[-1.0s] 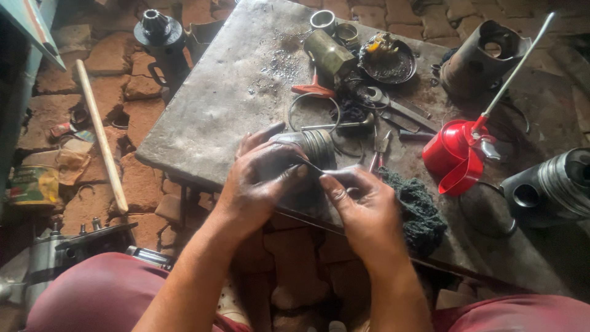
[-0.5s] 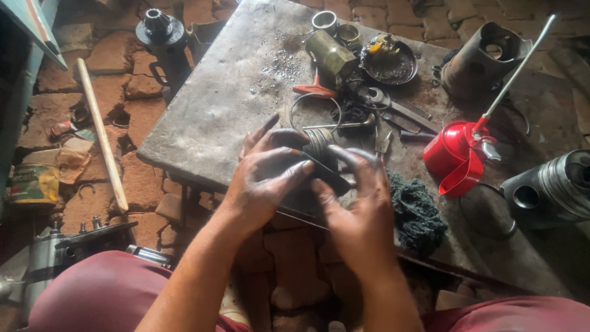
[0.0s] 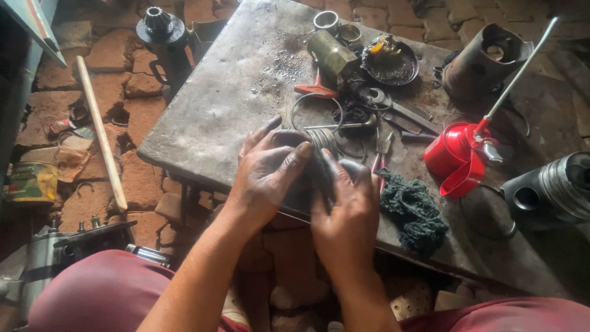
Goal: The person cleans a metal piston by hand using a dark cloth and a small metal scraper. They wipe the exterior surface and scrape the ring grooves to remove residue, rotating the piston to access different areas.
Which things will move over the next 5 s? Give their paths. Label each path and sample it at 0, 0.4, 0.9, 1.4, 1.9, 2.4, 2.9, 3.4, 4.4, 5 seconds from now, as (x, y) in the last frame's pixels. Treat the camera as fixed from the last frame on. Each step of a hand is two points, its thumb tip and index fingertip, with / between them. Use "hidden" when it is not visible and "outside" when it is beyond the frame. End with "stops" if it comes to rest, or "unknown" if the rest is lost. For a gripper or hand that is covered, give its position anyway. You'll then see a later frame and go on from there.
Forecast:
small flat dark scraper: (323, 175) (318, 185) (346, 166) (339, 181) (339, 171) (340, 179) (340, 175) (343, 173) (340, 162) (330, 158)
left hand: (307, 152)/(309, 158) (311, 159)/(305, 166) (317, 165)/(307, 157) (318, 189)/(303, 129) (325, 158)/(305, 137) (323, 176)/(308, 123) (312, 198)/(299, 125) (299, 205)/(298, 130) stops
right hand: (318, 190)/(332, 156) (313, 193)/(329, 164) (341, 169)/(342, 167) (334, 179)/(345, 177) (335, 175)/(341, 173) (333, 178)/(343, 172) (333, 173)/(346, 175) (335, 171)/(344, 171) (333, 160)/(347, 160) (331, 163)/(341, 165)

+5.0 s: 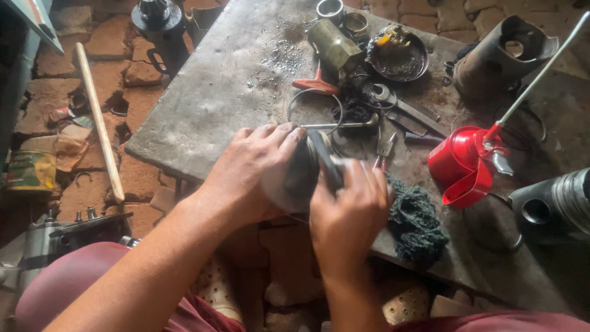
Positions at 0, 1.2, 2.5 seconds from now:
small flat dark scraper: (325, 162) (323, 163) (320, 179)
left hand: (295, 208)/(296, 127) (304, 196)/(295, 127) (303, 209)/(296, 133)
right hand: (326, 167)/(336, 170) (324, 176)/(336, 163) (321, 195)/(337, 182)

